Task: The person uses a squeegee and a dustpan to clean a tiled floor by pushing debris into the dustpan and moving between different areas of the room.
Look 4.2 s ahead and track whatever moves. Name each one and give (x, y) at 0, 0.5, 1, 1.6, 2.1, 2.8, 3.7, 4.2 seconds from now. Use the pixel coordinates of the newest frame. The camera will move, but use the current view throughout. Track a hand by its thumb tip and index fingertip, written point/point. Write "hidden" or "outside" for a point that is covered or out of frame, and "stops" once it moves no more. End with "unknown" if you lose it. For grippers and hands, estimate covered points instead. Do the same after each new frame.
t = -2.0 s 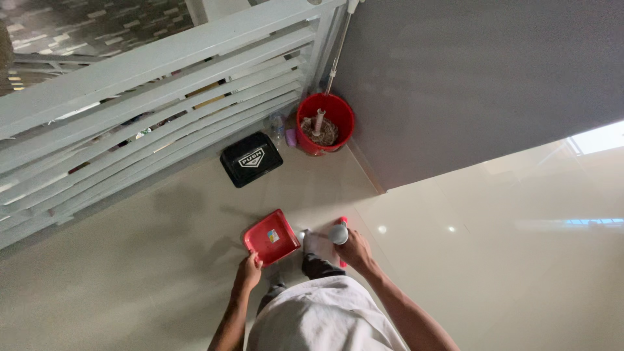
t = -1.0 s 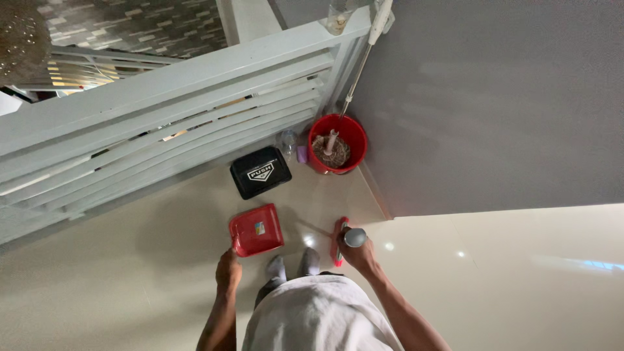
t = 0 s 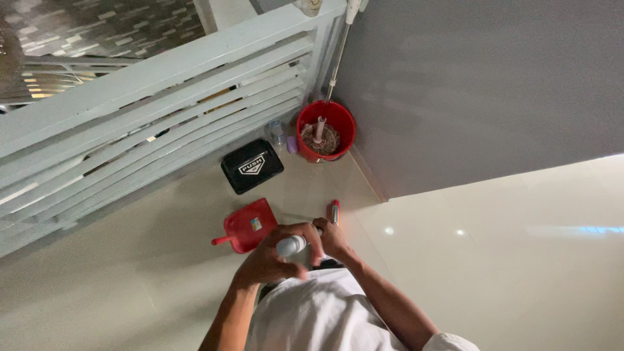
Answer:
red squeegee with gray handle: (323, 231) (344, 202) (327, 217) (311, 227) (248, 247) (247, 248) (246, 246) (242, 249)
left hand: (312, 271)/(318, 259) (324, 249)/(314, 262) (303, 268)/(298, 284) (276, 281)/(278, 287) (184, 317)/(178, 332) (193, 310)/(197, 322) (187, 293)/(180, 315) (146, 314)/(139, 336)
right hand: (309, 234)/(312, 226) (322, 213)/(329, 215) (303, 229)/(307, 230) (299, 229)/(305, 230) (246, 253)/(245, 251) (243, 252)/(243, 249) (245, 243)/(250, 243) (241, 253)/(235, 248)

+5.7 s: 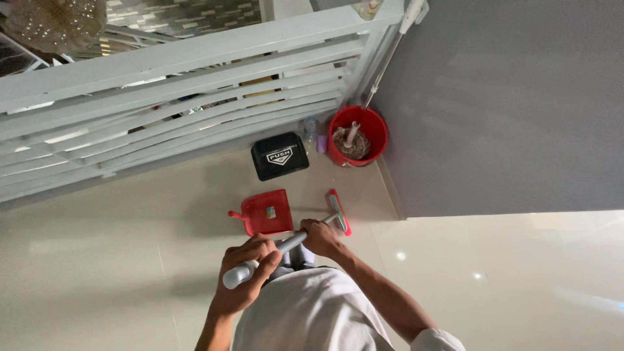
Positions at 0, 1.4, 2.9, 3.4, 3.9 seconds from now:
red squeegee with gray handle: (320, 224) (341, 212) (240, 206) (282, 205) (241, 217)
left hand: (279, 253)/(263, 271) (310, 237)/(306, 249) (169, 233)/(161, 246) (213, 223)/(211, 243) (181, 248)/(167, 264)
right hand: (299, 231)/(304, 231) (322, 222)/(330, 223) (228, 218)/(234, 219) (273, 215)/(270, 213) (228, 228)/(235, 229)

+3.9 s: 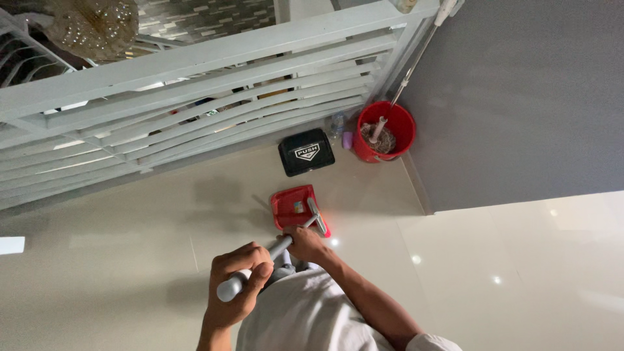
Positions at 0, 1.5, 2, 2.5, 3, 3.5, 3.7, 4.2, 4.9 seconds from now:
red long-handled dustpan: (293, 207) (339, 220) (349, 216) (369, 198) stops
red squeegee with gray handle: (303, 227) (436, 279) (448, 288) (437, 282) (416, 279) (395, 288) (398, 294) (426, 295) (448, 298)
left hand: (273, 261)/(258, 277) (322, 231)/(318, 225) (344, 202)/(339, 201) (352, 181)/(354, 180) (362, 169)/(363, 167) (406, 210)/(424, 190) (428, 252)/(468, 244) (455, 260)/(436, 263) (475, 255)/(449, 261)
right hand: (281, 239)/(287, 240) (428, 272)/(426, 288) (443, 279)/(439, 292) (435, 276)/(434, 274) (421, 277)/(417, 276) (399, 292)/(397, 290) (403, 293)/(399, 298) (396, 291)/(405, 292) (413, 290)/(418, 286)

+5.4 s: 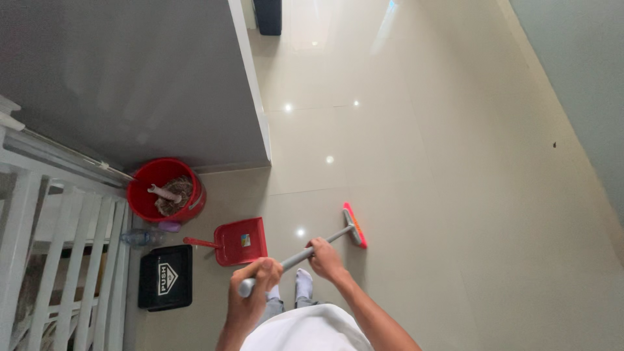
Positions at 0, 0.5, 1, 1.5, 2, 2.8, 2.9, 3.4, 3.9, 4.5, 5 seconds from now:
red squeegee with gray handle: (312, 252) (289, 262) (266, 274) (228, 285) (185, 295) (310, 278) (311, 279) (271, 288) (331, 265) (309, 264) (384, 253)
left hand: (270, 264)/(281, 281) (230, 283)/(235, 310) (206, 290)/(215, 311) (140, 328)/(146, 346) (77, 334)/outside (255, 315)/(261, 322) (265, 316)/(262, 326) (183, 322)/outside (297, 286)/(303, 298) (245, 279)/(251, 312) (360, 265)/(365, 279)
right hand: (310, 253)/(308, 247) (283, 260)/(292, 260) (271, 265)/(275, 265) (237, 274)/(248, 275) (206, 292)/(208, 283) (312, 269)/(317, 267) (314, 269)/(319, 270) (259, 280)/(272, 285) (325, 258)/(333, 260) (294, 262)/(305, 264) (367, 248)/(375, 250)

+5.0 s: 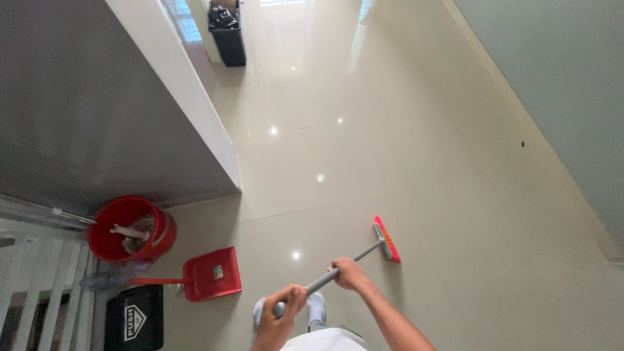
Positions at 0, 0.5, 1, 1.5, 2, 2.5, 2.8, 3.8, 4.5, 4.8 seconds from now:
red squeegee with gray handle: (336, 272) (288, 288) (351, 278) (339, 279) (387, 271) (373, 279) (426, 265) (446, 263) (452, 262) (489, 254)
left hand: (295, 287)/(304, 302) (227, 308)/(229, 337) (321, 278)/(321, 300) (298, 283)/(299, 315) (365, 272)/(369, 293) (356, 281)/(360, 311) (412, 266)/(416, 286) (443, 266)/(445, 286) (443, 257)/(446, 283) (491, 249)/(495, 271)
right hand: (328, 269)/(336, 271) (276, 285)/(289, 291) (342, 274)/(347, 275) (320, 274)/(330, 282) (372, 265)/(377, 269) (347, 274)/(358, 281) (405, 260)/(413, 266) (419, 259)/(427, 265) (419, 260)/(425, 267) (457, 251)/(463, 256)

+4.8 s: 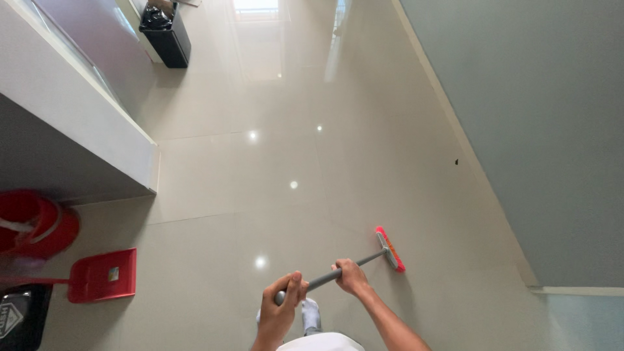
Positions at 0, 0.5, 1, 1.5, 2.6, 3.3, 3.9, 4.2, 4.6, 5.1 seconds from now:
red squeegee with gray handle: (337, 273) (296, 294) (378, 268) (342, 286) (409, 281) (425, 287) (485, 260) (468, 272) (490, 267) (503, 264)
left hand: (297, 272)/(301, 295) (240, 299)/(241, 337) (354, 272)/(355, 292) (305, 291)/(308, 328) (403, 288)/(398, 315) (419, 286)/(423, 317) (490, 254)/(489, 276) (469, 263)/(471, 288) (494, 258)/(498, 287) (515, 263)/(515, 285)
right hand: (331, 266)/(338, 271) (284, 288)/(293, 294) (365, 264)/(373, 270) (322, 282)/(331, 288) (381, 275)/(390, 283) (398, 276)/(403, 282) (455, 253)/(462, 260) (437, 266)/(444, 274) (451, 263)/(458, 270) (468, 258)/(474, 264)

